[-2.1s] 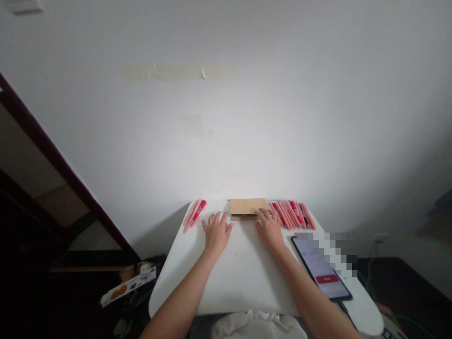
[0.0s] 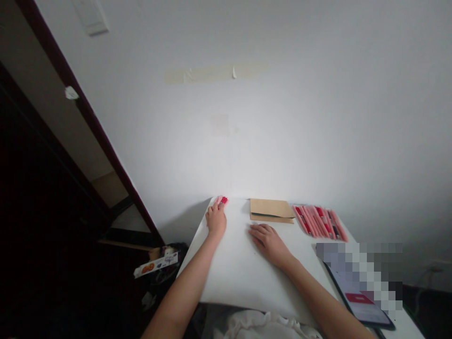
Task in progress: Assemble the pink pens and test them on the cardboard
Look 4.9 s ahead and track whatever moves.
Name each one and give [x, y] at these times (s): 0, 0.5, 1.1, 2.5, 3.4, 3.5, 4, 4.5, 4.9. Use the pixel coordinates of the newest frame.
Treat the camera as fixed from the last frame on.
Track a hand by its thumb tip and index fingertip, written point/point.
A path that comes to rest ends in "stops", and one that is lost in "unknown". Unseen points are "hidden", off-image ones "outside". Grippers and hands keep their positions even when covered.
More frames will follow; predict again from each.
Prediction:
small bunch of pink and red pens: [218, 206] [229, 206] [238, 206] stops
pink pen barrel: hidden hidden hidden hidden [249, 206] [253, 204] [271, 221] [273, 228] [274, 227]
pink pen front section: hidden hidden hidden hidden [245, 216] [248, 215] [257, 223] stops
left hand: [221, 212]/[225, 203] [230, 214]/[234, 205] [239, 214]/[243, 204] [242, 219]/[245, 209] [243, 216]/[245, 213] [246, 216]/[247, 215] [257, 222]/[257, 223] [259, 226]/[260, 224] [258, 227]/[258, 225]
right hand: [254, 238]/[248, 232] [255, 238]/[248, 232] [256, 238]/[249, 233] [275, 234]/[270, 233] [276, 233]/[270, 233] [277, 233]/[271, 232] [283, 228]/[279, 218] [282, 228]/[279, 228] [284, 227]/[281, 227]

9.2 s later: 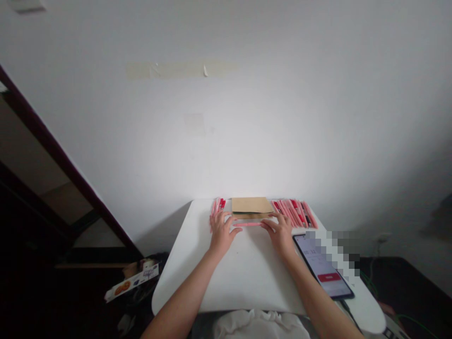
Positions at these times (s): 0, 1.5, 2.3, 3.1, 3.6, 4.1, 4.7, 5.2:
pink pen barrel: [255, 224] [264, 220] [263, 220] [262, 221] [255, 227] [253, 230] stops
pink pen front section: [238, 225] [232, 216] [226, 221] [227, 222] hidden hidden hidden hidden
white pen refill: hidden [242, 210] [229, 211] [229, 211] hidden hidden hidden hidden
left hand: [238, 226]/[236, 221] [225, 219]/[226, 219] [225, 224]/[223, 222] [229, 226]/[227, 221] [239, 232]/[239, 230] stops
right hand: [263, 222]/[261, 222] [269, 220]/[267, 217] [268, 221]/[266, 218] [267, 221]/[265, 219] [259, 225]/[257, 227] [258, 229]/[255, 227] stops

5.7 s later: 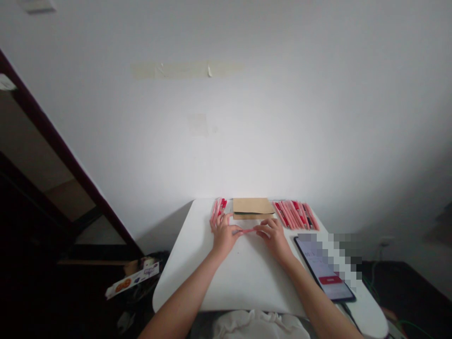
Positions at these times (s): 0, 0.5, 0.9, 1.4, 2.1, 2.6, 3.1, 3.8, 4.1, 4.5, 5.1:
pink pen barrel: [254, 231] [253, 230] [253, 229] [254, 229] [258, 225] [254, 227] [254, 228] [261, 224] [256, 228] [254, 228] [253, 232]
right hand: [258, 230]/[253, 229] [257, 229]/[254, 226] [258, 229]/[254, 225] [257, 229]/[255, 224] [262, 225]/[259, 218] [260, 225]/[260, 221] [262, 226]/[261, 223] [267, 224]/[265, 219] [263, 228]/[257, 227] [260, 229]/[255, 228] [261, 230]/[253, 228]

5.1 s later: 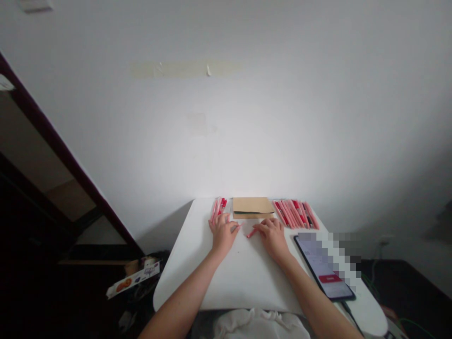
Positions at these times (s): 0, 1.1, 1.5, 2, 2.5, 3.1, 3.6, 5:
right hand: [261, 229]/[253, 227] [261, 227]/[255, 223] [255, 228]/[252, 225] [258, 224]/[256, 225] [258, 225]/[256, 223] [257, 228]/[254, 224] [251, 232]/[248, 232] [254, 225]/[250, 225]

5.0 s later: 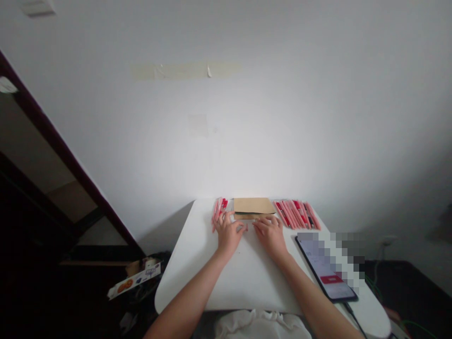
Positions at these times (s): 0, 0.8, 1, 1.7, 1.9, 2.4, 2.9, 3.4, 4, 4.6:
pink pen front section: hidden [229, 221] [229, 221] [238, 219] [242, 223] [242, 223] [239, 221] [237, 219] [235, 218] [233, 223]
white pen refill: hidden [231, 211] [231, 211] [247, 212] [252, 219] [252, 224] [254, 222] [256, 221] stops
left hand: [243, 229]/[244, 227] [229, 223]/[228, 223] [228, 223]/[227, 223] [235, 221]/[236, 221] [239, 223]/[239, 223] [241, 224]/[242, 224] [237, 223]/[238, 222] [234, 220]/[234, 219] [234, 220]/[232, 222] [232, 224]/[231, 228]
right hand: [256, 226]/[252, 226] [270, 229]/[262, 222] [270, 228]/[262, 222] [266, 226]/[260, 219] [264, 225]/[259, 217] [261, 226]/[257, 225] [264, 225]/[259, 222] stops

